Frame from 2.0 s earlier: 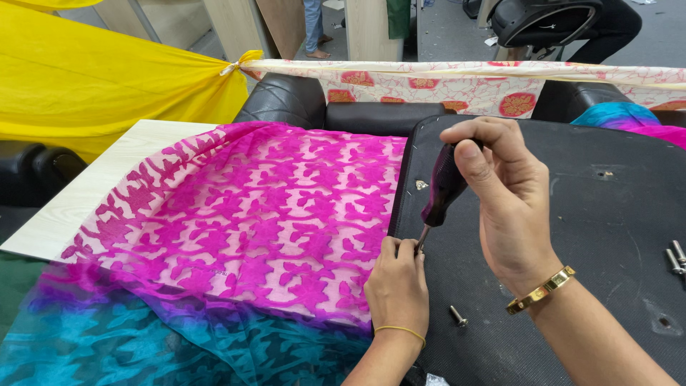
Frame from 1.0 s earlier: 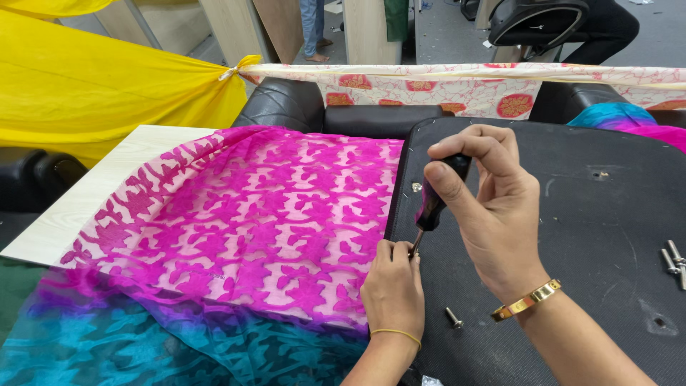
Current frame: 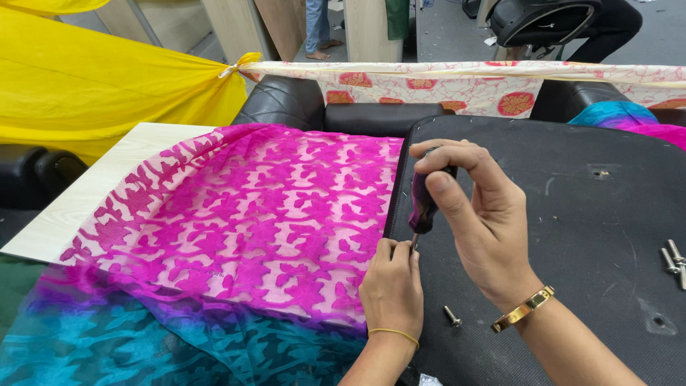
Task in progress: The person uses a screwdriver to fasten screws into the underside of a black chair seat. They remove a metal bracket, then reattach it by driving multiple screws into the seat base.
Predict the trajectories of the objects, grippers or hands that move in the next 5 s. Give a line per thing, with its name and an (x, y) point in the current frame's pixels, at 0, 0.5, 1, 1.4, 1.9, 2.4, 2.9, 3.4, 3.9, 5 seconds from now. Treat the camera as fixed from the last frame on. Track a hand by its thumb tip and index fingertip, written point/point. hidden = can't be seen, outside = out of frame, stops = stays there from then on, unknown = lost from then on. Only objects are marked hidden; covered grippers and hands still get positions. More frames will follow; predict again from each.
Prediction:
black-handled screwdriver: (422, 213) (435, 206) (428, 211) (431, 207) (428, 203) (440, 203) (429, 202) (425, 203) (418, 210) (428, 209)
left hand: (414, 252)/(408, 249) (411, 252)/(407, 250) (410, 249)/(406, 246) (411, 251)/(409, 235) (415, 248)/(410, 248) (418, 252)/(408, 253) (417, 250)/(411, 244) (416, 251)/(407, 249) (417, 251)/(406, 250) (420, 245)/(413, 243)
right hand: (429, 181)/(422, 169) (454, 164)/(453, 139) (434, 181)/(443, 161) (460, 180)/(460, 151) (478, 164)/(449, 153) (482, 153)/(470, 136) (470, 147)/(445, 142) (445, 172)/(456, 129) (424, 174)/(424, 147) (438, 172)/(440, 141)

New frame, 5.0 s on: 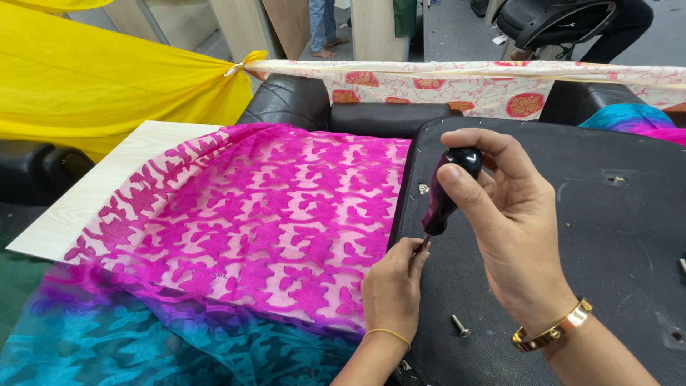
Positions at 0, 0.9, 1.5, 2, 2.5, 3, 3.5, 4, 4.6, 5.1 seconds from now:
left hand: (426, 249)/(419, 246) (413, 137)/(421, 96) (473, 205)/(438, 160) (466, 196)/(423, 122) (479, 207)/(433, 124) (476, 209)/(437, 134) (469, 197)/(430, 135) (466, 204)/(434, 136) (466, 206)/(430, 136) (465, 217)/(434, 163)
right hand: (448, 176)/(450, 144) (462, 170)/(455, 106) (499, 96)/(483, 74) (465, 160)/(445, 123) (464, 165)/(459, 131) (458, 171)/(457, 132) (464, 167)/(461, 127) (465, 167)/(474, 118) (473, 164)/(457, 133) (466, 169)/(460, 126)

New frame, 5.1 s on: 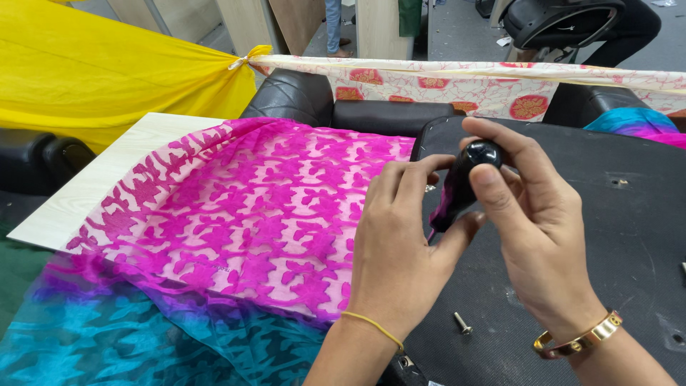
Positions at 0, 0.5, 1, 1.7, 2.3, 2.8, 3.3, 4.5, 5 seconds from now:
left hand: (476, 221)/(445, 165) (471, 218)/(438, 178) (464, 223)/(444, 166) (471, 231)/(439, 172) (428, 258)/(430, 253) (428, 258)/(426, 254) (429, 258)/(425, 252) (427, 257)/(423, 248) (427, 257)/(421, 247)
right hand: (479, 172)/(472, 128) (467, 182)/(481, 126) (456, 189)/(463, 139) (492, 168)/(468, 136) (445, 183)/(449, 146) (478, 166)/(474, 129) (481, 170)/(478, 143) (468, 162)/(465, 126) (459, 167)/(473, 135)

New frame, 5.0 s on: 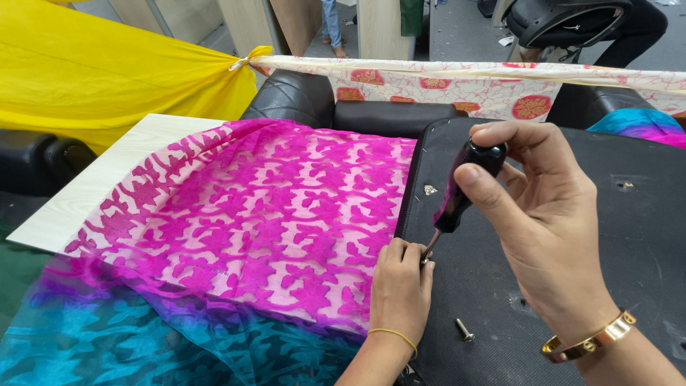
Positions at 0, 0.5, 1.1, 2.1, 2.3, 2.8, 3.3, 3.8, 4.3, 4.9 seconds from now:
black-handled screwdriver: (450, 212) (449, 210) (446, 212) (437, 213) (437, 217) (440, 217) (493, 208) (568, 247) (520, 251) (521, 247)
left hand: (430, 263)/(424, 253) (430, 262)/(423, 253) (429, 262)/(422, 251) (429, 260)/(425, 248) (429, 260)/(424, 250) (430, 259)/(424, 244) (429, 259)/(427, 249) (429, 257)/(417, 250) (433, 252)/(427, 249) (431, 242)/(415, 254)
right hand: (465, 175)/(479, 141) (478, 168)/(492, 147) (493, 165)/(486, 137) (474, 172)/(466, 140) (458, 180)/(466, 140) (457, 175)/(480, 139) (557, 142)/(572, 113) (662, 260)/(636, 265) (535, 278)/(569, 262) (535, 282)/(561, 266)

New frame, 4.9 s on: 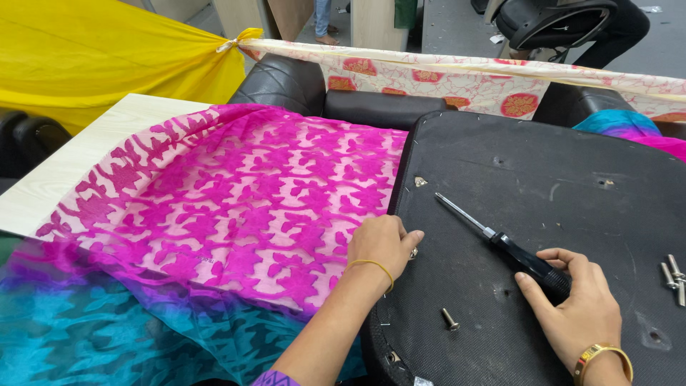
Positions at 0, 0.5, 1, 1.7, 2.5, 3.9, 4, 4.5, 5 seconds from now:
left hand: (422, 234)/(406, 246) (427, 249)/(408, 246) (421, 251)/(421, 249) (427, 260)/(428, 247) (428, 241)/(408, 237) (421, 256)/(437, 249) (417, 250)/(432, 247) (433, 242)/(417, 239) (424, 245)/(423, 241)

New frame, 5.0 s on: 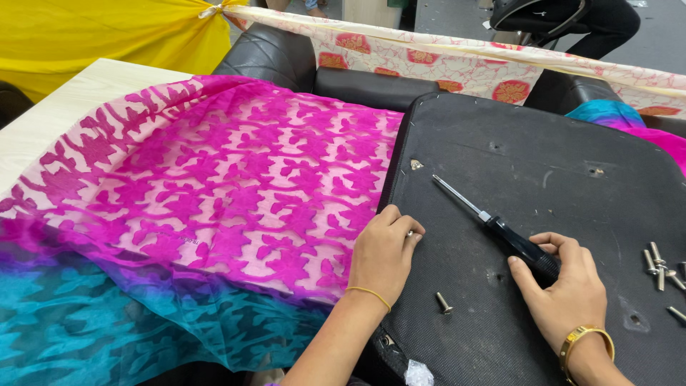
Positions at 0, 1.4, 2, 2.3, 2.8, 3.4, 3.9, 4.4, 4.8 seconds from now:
silver screw: (409, 233) (394, 234) (404, 243) (405, 243) (427, 255) (464, 289) (482, 300) stops
left hand: (418, 236)/(417, 231) (401, 242)/(403, 231) (415, 252)/(407, 236) (411, 252)/(407, 241) (443, 261)/(422, 258) (481, 321)/(457, 280) (496, 346)/(474, 277) (440, 289)/(407, 237) (447, 249)/(412, 203)
right hand: (512, 261)/(536, 246) (526, 275)/(540, 248) (514, 280)/(524, 253) (514, 282)/(526, 258) (511, 279)/(524, 256) (512, 283)/(519, 254) (558, 312)/(569, 264) (595, 319)/(620, 277) (510, 279)/(515, 243)

